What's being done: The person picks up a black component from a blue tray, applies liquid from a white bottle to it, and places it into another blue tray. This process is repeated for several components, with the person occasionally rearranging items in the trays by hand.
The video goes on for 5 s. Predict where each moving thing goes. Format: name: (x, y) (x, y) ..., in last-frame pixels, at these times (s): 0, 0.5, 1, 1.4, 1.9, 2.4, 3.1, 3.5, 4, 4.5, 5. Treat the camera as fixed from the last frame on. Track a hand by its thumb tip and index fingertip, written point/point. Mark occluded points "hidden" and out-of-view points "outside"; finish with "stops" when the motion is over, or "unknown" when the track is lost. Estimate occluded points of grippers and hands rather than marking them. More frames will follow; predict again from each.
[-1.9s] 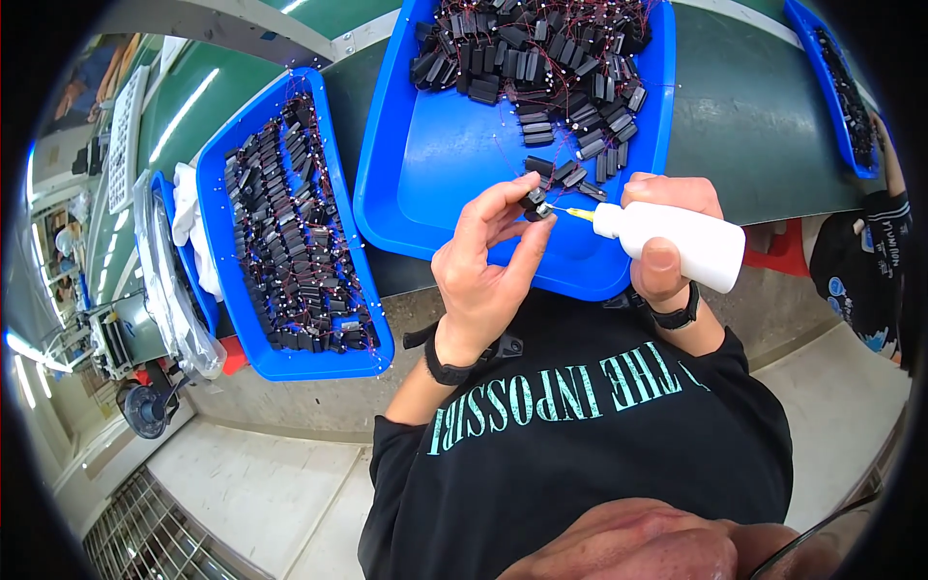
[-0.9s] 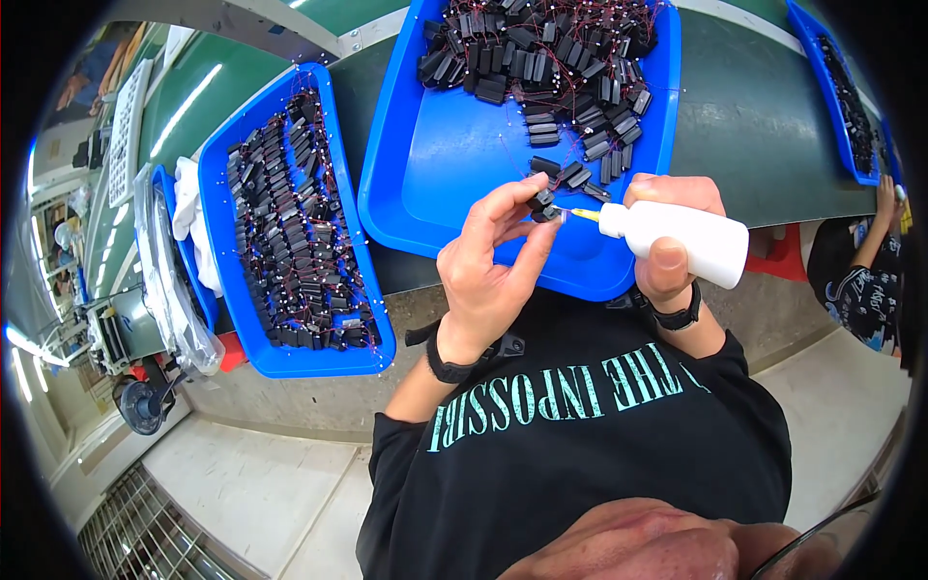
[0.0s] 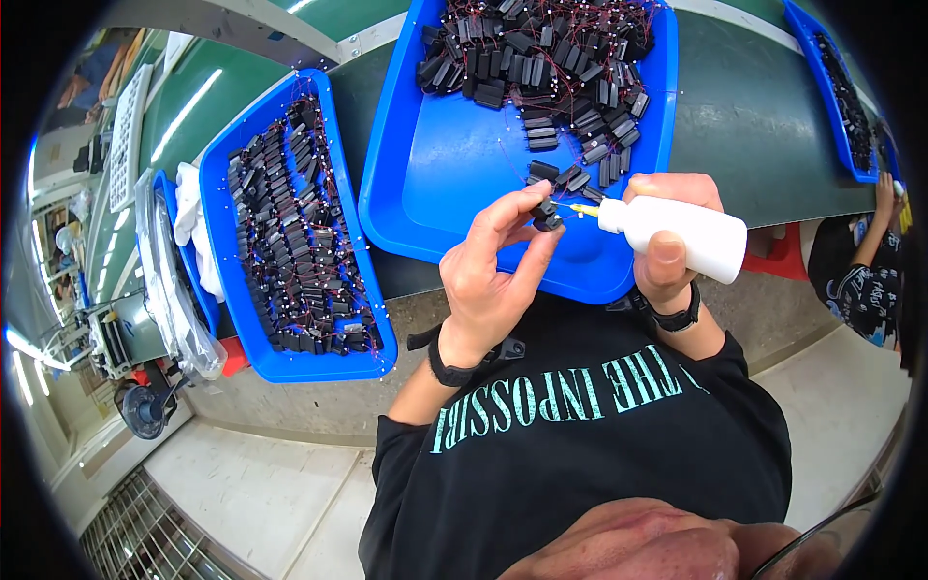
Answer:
white squeeze bottle with yellow needle tip: (677, 235) (678, 234) (680, 236) (704, 234) (685, 235) (729, 219) (714, 176) (721, 183) (720, 180) (713, 184) (711, 184)
small bunch of black wired components: (545, 215) (545, 215) (545, 216) (545, 216) (544, 212) (550, 204) (260, 296) (271, 299) hidden hidden hidden
small bunch of black wired components: (544, 170) (544, 170) (544, 170) (544, 170) (544, 170) (544, 170) (544, 170) (544, 170) (544, 170) (507, 200) (443, 165)
right hand: (660, 246)/(648, 176) (663, 247)/(649, 176) (667, 251)/(647, 178) (706, 250)/(673, 181) (673, 247)/(650, 181) (751, 229)/(703, 169) (741, 167)/(681, 128) (747, 178)/(687, 134) (758, 178)/(684, 141) (744, 176)/(674, 144) (742, 175)/(672, 141)

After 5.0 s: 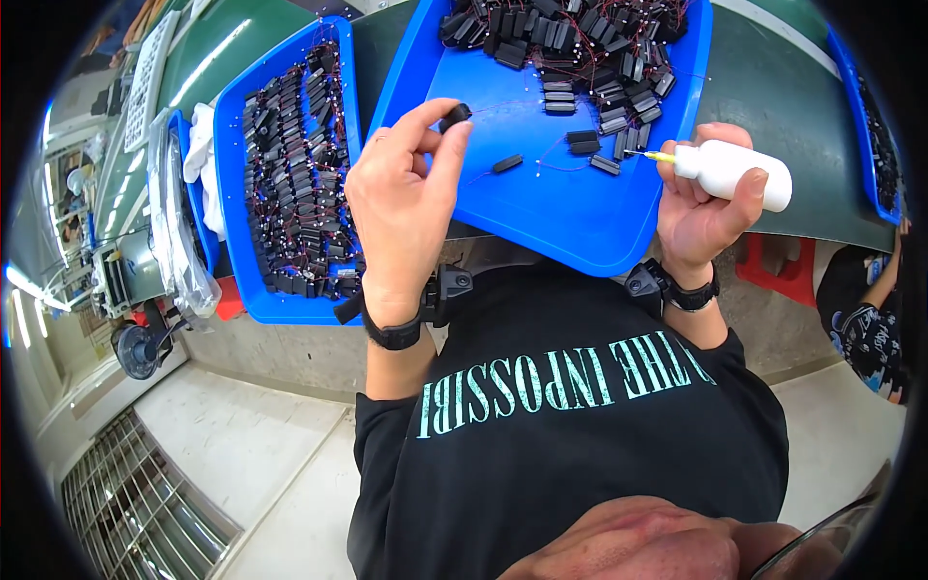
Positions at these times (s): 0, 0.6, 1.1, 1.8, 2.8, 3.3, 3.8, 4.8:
white squeeze bottle with yellow needle tip: (734, 174) (732, 175) (734, 178) (735, 187) (705, 214) (701, 208) (702, 208) (694, 220)
small bunch of black wired components: (455, 116) (501, 147) (478, 138) (509, 140) (564, 165) (564, 167) stops
left hand: (473, 142)/(459, 126) (508, 167)/(497, 152) (478, 148)/(464, 130) (504, 162)/(491, 149) (573, 183)/(561, 160) (572, 185)/(560, 161) unknown
right hand: (767, 169)/(698, 125) (766, 172)/(696, 127) (767, 173)/(699, 129) (766, 183)/(706, 131) (683, 212)/(677, 154) (675, 201)/(673, 150) (681, 196)/(674, 148) (671, 228)/(661, 157)

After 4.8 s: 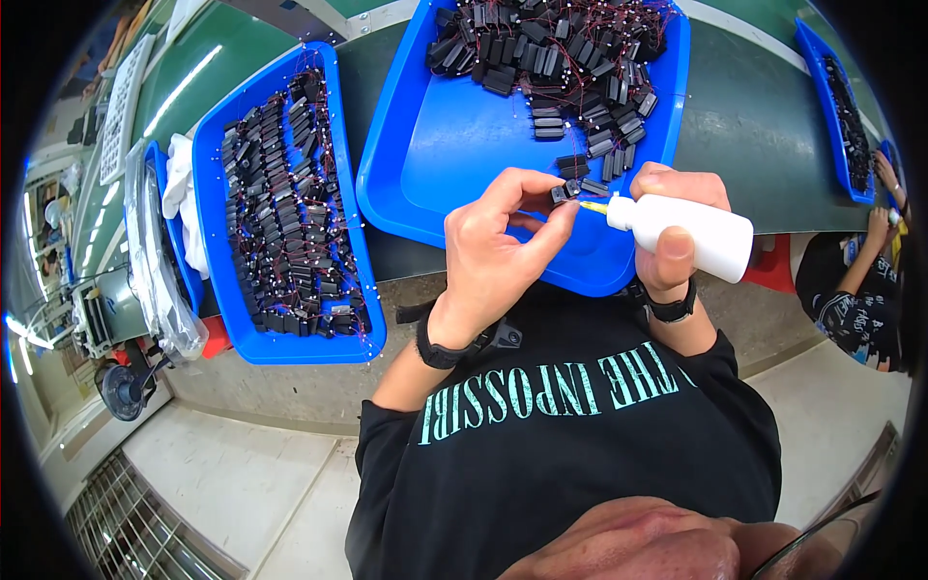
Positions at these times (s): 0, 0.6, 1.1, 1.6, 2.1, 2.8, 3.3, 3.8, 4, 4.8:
white squeeze bottle with yellow needle tip: (686, 235) (687, 234) (690, 228) (741, 199) (726, 155) (725, 194) (725, 192) (722, 191) (727, 191) (726, 207)
small bunch of black wired components: (566, 191) (570, 189) (573, 186) (475, 257) (246, 304) hidden hidden hidden hidden hidden
black wired component: (573, 165) (573, 165) (573, 165) (573, 165) (573, 165) (573, 165) (552, 175) (529, 186) (552, 197) (595, 180)
right hand: (667, 245)/(651, 178) (669, 239)/(655, 176) (674, 230)/(661, 172) (763, 202)/(713, 150) (742, 153)/(691, 119) (759, 193)/(705, 139) (758, 189)/(693, 150) (754, 187)/(687, 149) (760, 189)/(694, 150) (758, 203)/(688, 167)

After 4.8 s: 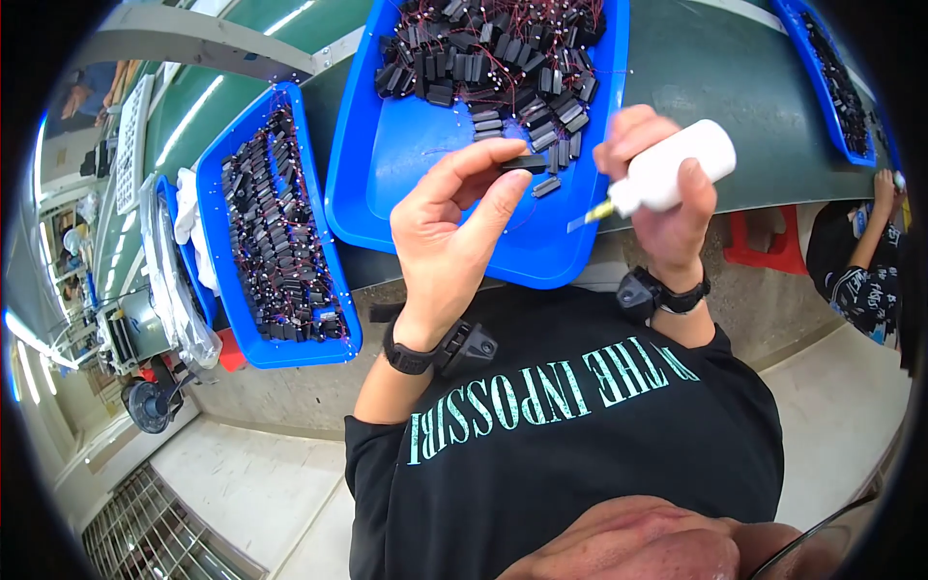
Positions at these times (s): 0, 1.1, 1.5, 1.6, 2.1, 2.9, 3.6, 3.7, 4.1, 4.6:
white squeeze bottle with yellow needle tip: (674, 167) (629, 185) (667, 162) (697, 157) (667, 157) (657, 157) (557, 135) (541, 140) (580, 144) (612, 133)
black wired component: (523, 164) (554, 163) hidden hidden hidden hidden hidden hidden hidden hidden
small bunch of black wired components: (547, 187) (547, 187) (545, 178) (545, 182) (491, 170) (500, 151) (485, 184) (481, 189) (475, 183) (472, 180)
left hand: (517, 172)/(514, 150) (525, 194)/(528, 146) (537, 194)/(534, 173) (534, 198)/(527, 186) (472, 186)/(474, 179) (494, 172)/(495, 136) (483, 210)/(457, 221) (490, 203)/(461, 215) (474, 200)/(451, 196) (461, 196)/(445, 194)
right hand: (707, 155)/(628, 134) (604, 201)/(560, 189) (640, 169)/(594, 147) (679, 161)/(625, 126) (656, 163)/(609, 136) (645, 160)/(601, 137) (561, 101)/(495, 124) (546, 100)/(489, 130) (594, 100)/(513, 119) (638, 96)/(547, 95)

